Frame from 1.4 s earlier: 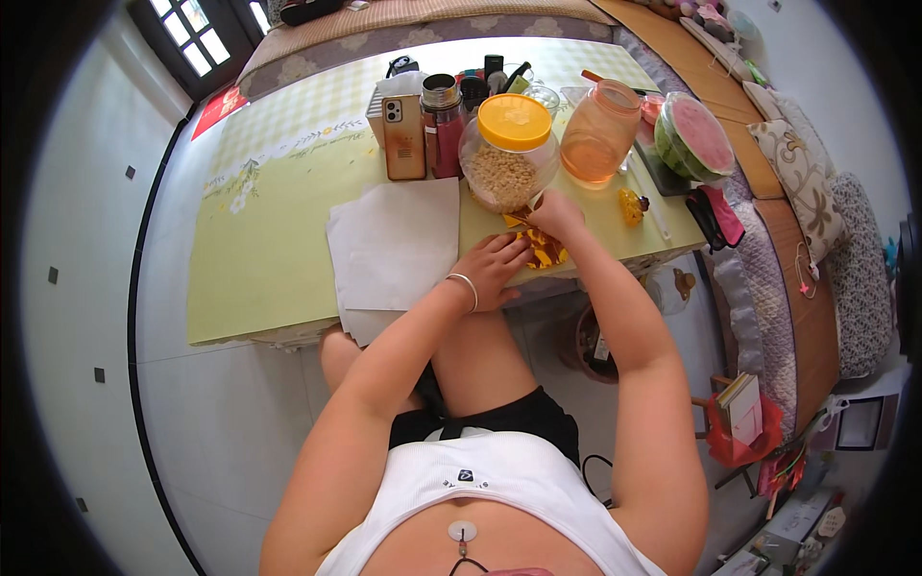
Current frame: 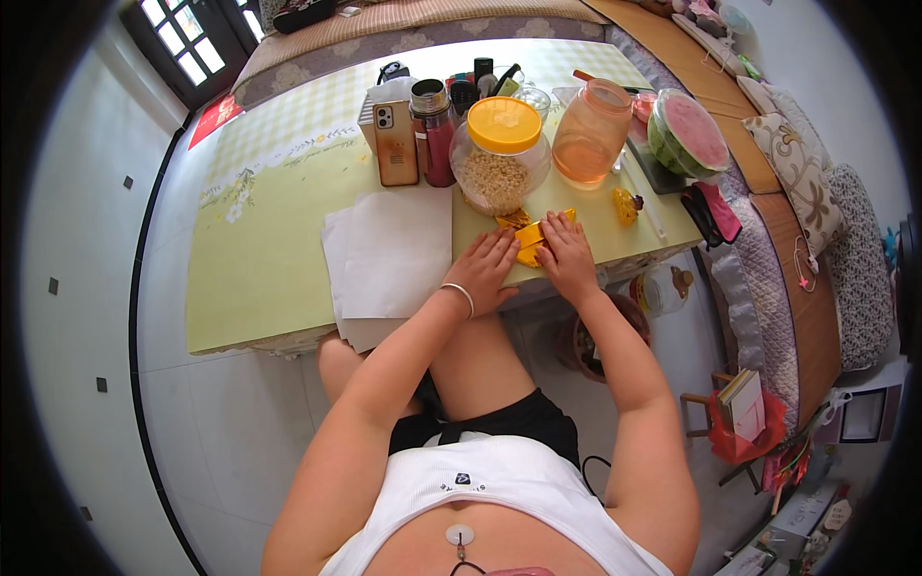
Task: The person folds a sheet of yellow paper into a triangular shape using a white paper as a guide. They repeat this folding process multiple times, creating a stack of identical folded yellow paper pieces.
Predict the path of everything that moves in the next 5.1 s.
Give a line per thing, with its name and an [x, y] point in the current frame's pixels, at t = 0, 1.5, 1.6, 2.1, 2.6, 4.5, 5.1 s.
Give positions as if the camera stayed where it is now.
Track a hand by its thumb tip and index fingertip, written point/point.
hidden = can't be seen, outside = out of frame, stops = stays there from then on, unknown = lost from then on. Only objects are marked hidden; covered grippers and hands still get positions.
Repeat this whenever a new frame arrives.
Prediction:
gold foil paper sheet with white back: [395, 252] [388, 279] [384, 285] [378, 284] [382, 290] [386, 264] [388, 262]
stack of white paper sheets: [389, 261] [377, 271] [375, 273] [373, 275] [373, 279] [374, 302] [374, 302]
left hand: [514, 289]/[515, 239] [359, 326]/[352, 289] [354, 326]/[349, 288] [327, 321]/[343, 290] [321, 333]/[346, 300] [336, 281]/[332, 278] [397, 322]/[395, 275]
right hand: [539, 249]/[545, 221] [448, 328]/[405, 283] [448, 322]/[409, 278] [431, 305]/[422, 296] [454, 311]/[419, 295] [423, 262]/[441, 264] [412, 267]/[420, 239]

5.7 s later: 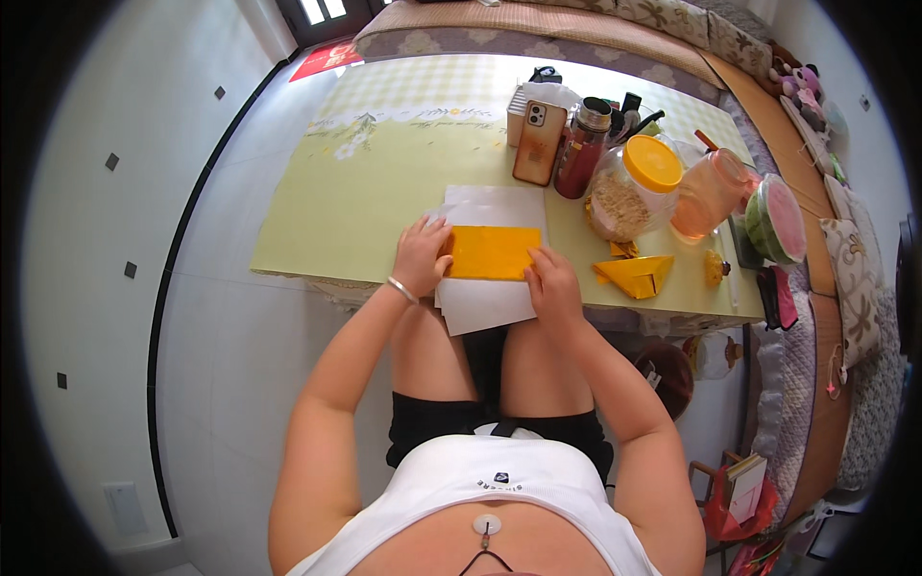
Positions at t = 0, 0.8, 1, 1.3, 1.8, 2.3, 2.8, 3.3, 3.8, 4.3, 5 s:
gold foil paper sheet with white back: [493, 252] [493, 240] [494, 240] [488, 249] [487, 256] [490, 271] [492, 278] [490, 277] [492, 279] [495, 277] [502, 275]
left hand: [454, 263]/[451, 229] [449, 240]/[446, 227] [447, 233]/[447, 225] [441, 240]/[442, 238] [443, 245]/[441, 249] [448, 259]/[441, 264] [447, 281]/[433, 281] [447, 275]/[436, 278] [449, 271]/[458, 251] [461, 292]/[488, 277] [494, 285]/[492, 282]
right hand: [524, 274]/[535, 242] [526, 254]/[531, 238] [526, 255]/[532, 236] [535, 244]/[533, 242] [535, 245]/[534, 251] [538, 263]/[541, 270] [541, 273]/[549, 279] [539, 276]/[549, 282] [537, 276]/[548, 282] [495, 306]/[500, 270] [538, 284]/[533, 268]

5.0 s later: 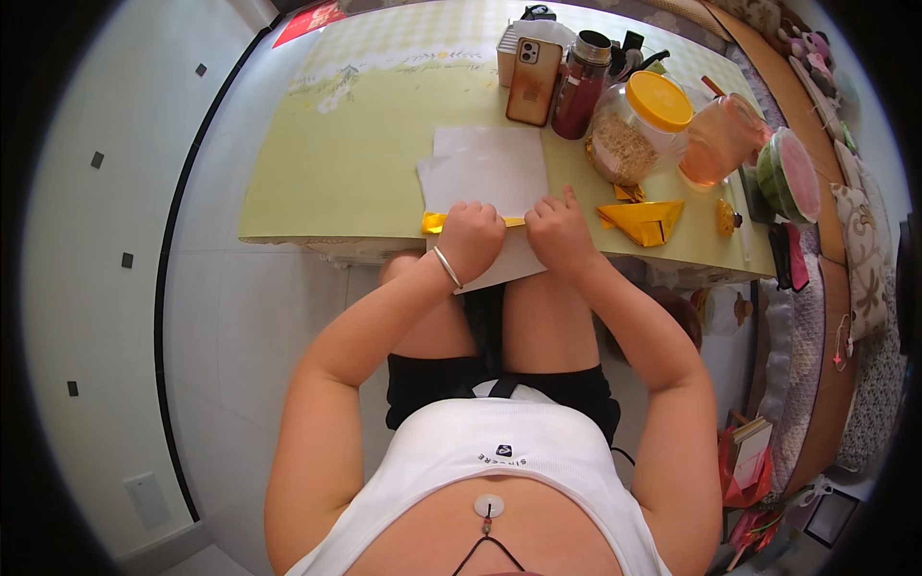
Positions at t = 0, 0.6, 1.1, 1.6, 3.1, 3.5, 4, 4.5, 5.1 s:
gold foil paper sheet with white back: [497, 222] [502, 213] [497, 203] [490, 197] [494, 192] [493, 195] [487, 186] stops
left hand: [489, 233]/[487, 229] [480, 213]/[488, 203] [472, 234]/[470, 228] [453, 201]/[449, 202] [503, 242]/[509, 197] [481, 256]/[485, 202] [488, 225]/[485, 214] [492, 211]/[484, 215] [488, 209]/[481, 214]
right hand: [537, 231]/[530, 214] [531, 243]/[534, 241] [512, 223]/[517, 216] [524, 191]/[533, 193] [539, 190]/[551, 180] [508, 241]/[523, 193] [530, 218]/[527, 216] [500, 236]/[502, 198] [486, 257]/[498, 200]

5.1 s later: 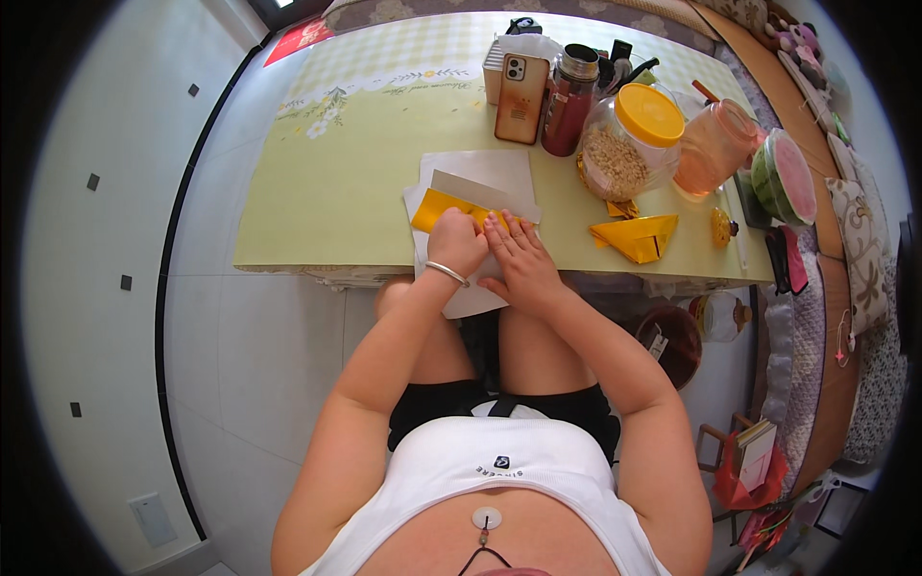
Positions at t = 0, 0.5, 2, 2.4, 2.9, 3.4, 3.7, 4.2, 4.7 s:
gold foil paper sheet with white back: [477, 209] [473, 216] [470, 235] [468, 235] [467, 233] [467, 234] [473, 238] stops
left hand: [482, 231]/[475, 237] [447, 245]/[441, 235] [453, 270]/[462, 246] [447, 267]/[441, 236] [478, 300]/[469, 250] [442, 260]/[448, 247] [454, 255]/[454, 241] [445, 244]/[439, 217] [450, 241]/[445, 214]
right hand: [481, 280]/[491, 223] [484, 294]/[473, 243] [507, 246]/[506, 241] [494, 261]/[489, 239] [488, 267]/[478, 244] [490, 268]/[482, 247] [478, 258]/[487, 251] [475, 255]/[487, 253] [478, 255]/[466, 233]

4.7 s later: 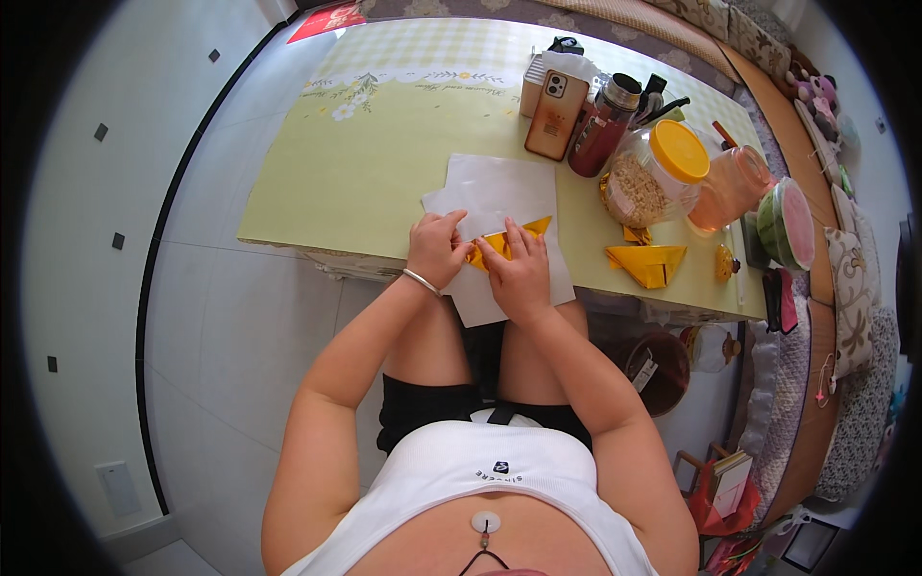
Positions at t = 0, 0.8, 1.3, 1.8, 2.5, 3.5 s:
gold foil paper sheet with white back: [493, 246] [505, 250] [500, 250] [502, 249] [501, 254] [500, 217]
left hand: [467, 243]/[465, 216] [481, 248]/[475, 228] [479, 240]/[476, 210] [483, 244]/[482, 209] [487, 259]/[493, 236] [448, 224]/[445, 220]
right hand: [493, 261]/[485, 238] [530, 235]/[527, 203] [518, 231]/[489, 204] [512, 233]/[499, 216] [515, 262]/[508, 236] [548, 235]/[547, 228]

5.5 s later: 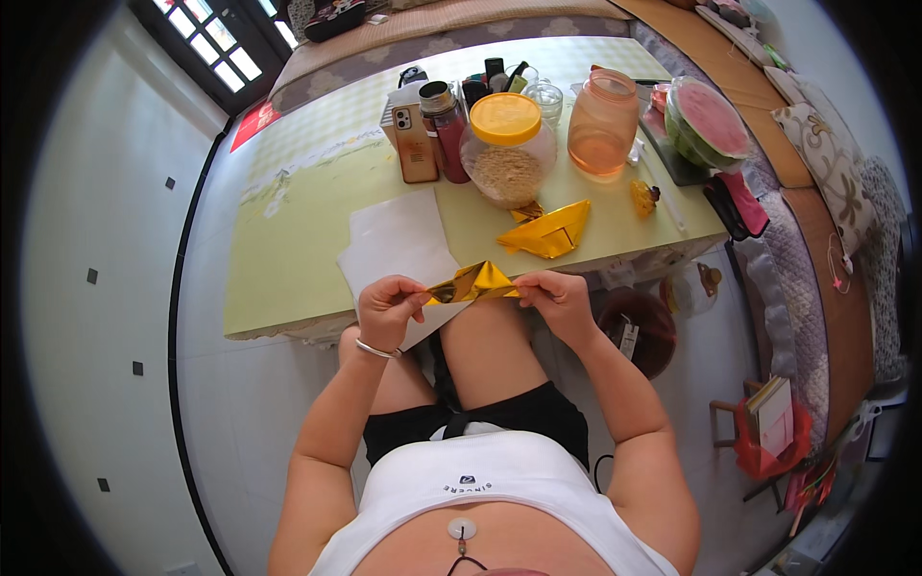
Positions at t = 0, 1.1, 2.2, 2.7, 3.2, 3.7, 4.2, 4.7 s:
gold foil paper sheet with white back: [474, 284] [540, 237] stops
gold foil paper sheet with white back: [402, 274] [402, 274] [389, 263] [383, 262] [388, 265] [391, 256] [398, 251] [396, 250]
stack of white paper sheets: [402, 265] [402, 265] [371, 260] [351, 267] [328, 277] stops
left hand: [424, 293]/[421, 289] [502, 267]/[517, 245] [383, 320]/[387, 301] [377, 311]/[377, 308] [384, 305]/[381, 302] [369, 277]/[368, 271] [370, 258]/[360, 261] [367, 254]/[356, 255]
right hand: [522, 291]/[517, 282] [538, 246]/[550, 212] [471, 289]/[451, 275] [437, 286]/[438, 266] [413, 294]/[416, 289] [438, 251]/[444, 254] [450, 243]/[462, 249] [451, 243]/[462, 247]

